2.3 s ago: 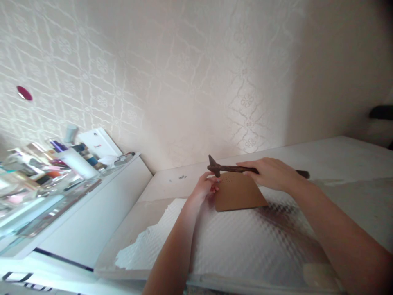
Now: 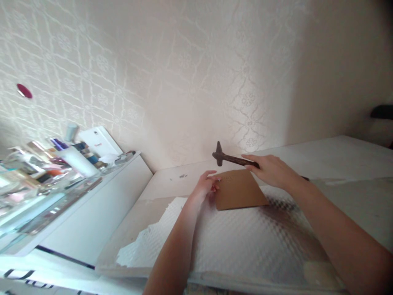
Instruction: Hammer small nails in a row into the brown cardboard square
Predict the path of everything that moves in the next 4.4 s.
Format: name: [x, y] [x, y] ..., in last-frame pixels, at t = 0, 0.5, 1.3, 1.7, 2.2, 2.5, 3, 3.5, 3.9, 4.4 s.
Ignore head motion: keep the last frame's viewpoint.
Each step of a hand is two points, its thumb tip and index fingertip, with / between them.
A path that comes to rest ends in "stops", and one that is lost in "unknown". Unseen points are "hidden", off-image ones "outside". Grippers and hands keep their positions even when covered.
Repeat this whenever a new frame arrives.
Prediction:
dark wooden-handled hammer: [254, 165] [267, 167] [271, 169] [272, 170] stops
small metal nail: [171, 179] [171, 179] hidden hidden hidden [185, 178] [216, 173] [225, 173] [220, 173] [220, 176]
left hand: [218, 180]/[218, 172] [200, 177]/[203, 171] [182, 179]/[177, 178] [178, 183]/[179, 181] [177, 182]/[180, 180] [181, 179]/[183, 176] [221, 175]/[220, 173] [227, 176]/[228, 175] [222, 173]/[221, 172] [220, 178]/[222, 176]
right hand: [248, 166]/[242, 156] [259, 164]/[259, 161] [265, 169]/[268, 169] [259, 164]/[262, 160] [231, 182]/[228, 181] [230, 184]/[226, 183] [229, 177]/[225, 173] [229, 177]/[226, 179] [230, 181]/[227, 174] [229, 188]/[227, 178]

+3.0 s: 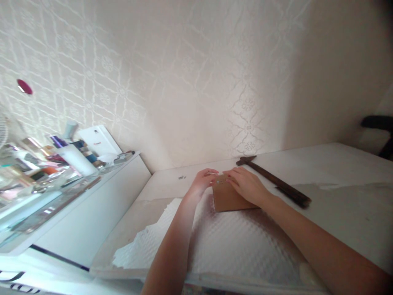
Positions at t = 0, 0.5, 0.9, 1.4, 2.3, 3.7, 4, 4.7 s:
dark wooden-handled hammer: [270, 177] [270, 177] [270, 177] [270, 177] [271, 176] [252, 169] stops
small metal nail: [216, 175] [225, 175] [219, 175] [219, 178] [221, 180] stops
right hand: [228, 180]/[223, 175] [228, 180]/[225, 181] [228, 183]/[225, 177] [227, 190]/[225, 181] [261, 172]/[262, 169] [250, 171]/[238, 167] stops

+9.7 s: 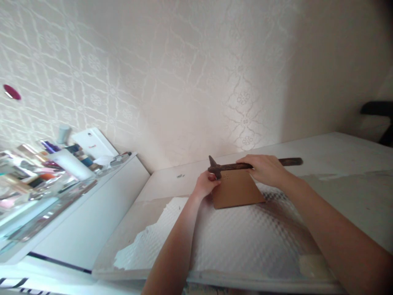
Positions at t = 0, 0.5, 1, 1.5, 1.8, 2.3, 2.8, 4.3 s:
dark wooden-handled hammer: [250, 165] [250, 164] [251, 162] [250, 163] [251, 163] [250, 164] [251, 163] [266, 165]
right hand: [249, 167]/[236, 164] [248, 166]/[236, 162] [248, 164]/[237, 161] [249, 166]/[237, 163] [248, 165]/[237, 161] [248, 167]/[237, 164] [248, 165]/[236, 163] [257, 164]/[252, 159]

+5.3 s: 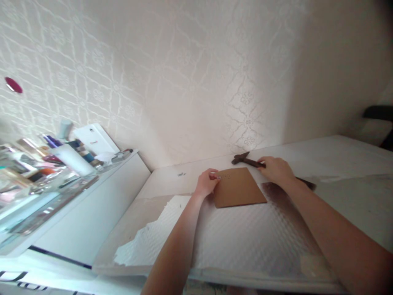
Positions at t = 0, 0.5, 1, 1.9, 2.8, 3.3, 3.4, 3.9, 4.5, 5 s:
small metal nail: [184, 174] [184, 174] [184, 174] hidden [189, 173] [218, 173] [222, 174] [225, 175] [227, 173] [220, 171]
left hand: [218, 181]/[219, 173] [217, 182]/[218, 172] [209, 173]/[211, 168] [189, 177]/[190, 175] [188, 179]/[191, 173] [221, 177]/[220, 170] [225, 179]/[223, 171] [228, 177]/[226, 170] [230, 174]/[227, 174] [222, 173]/[221, 171]
right hand: [260, 167]/[258, 163] [260, 168]/[257, 164] [259, 168]/[257, 166] [236, 175]/[231, 172] [235, 176]/[231, 175] [232, 176]/[227, 176] [230, 178]/[225, 178] [230, 177]/[226, 179] [230, 175]/[227, 177] [231, 181]/[230, 178]

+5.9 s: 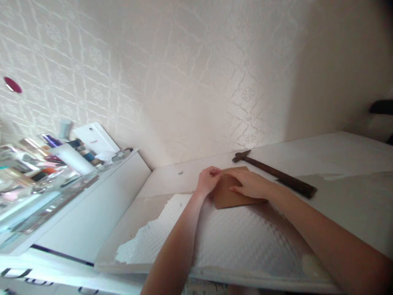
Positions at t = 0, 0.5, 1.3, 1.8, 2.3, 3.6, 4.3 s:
dark wooden-handled hammer: [271, 170] [271, 170] [271, 170] [271, 170] [271, 166] [256, 159] [257, 158]
right hand: [231, 188]/[220, 176] [230, 189]/[221, 175] [230, 189]/[220, 176] [259, 165]/[259, 161] [261, 162]/[257, 154] [250, 162]/[239, 159] [250, 160]/[240, 158]

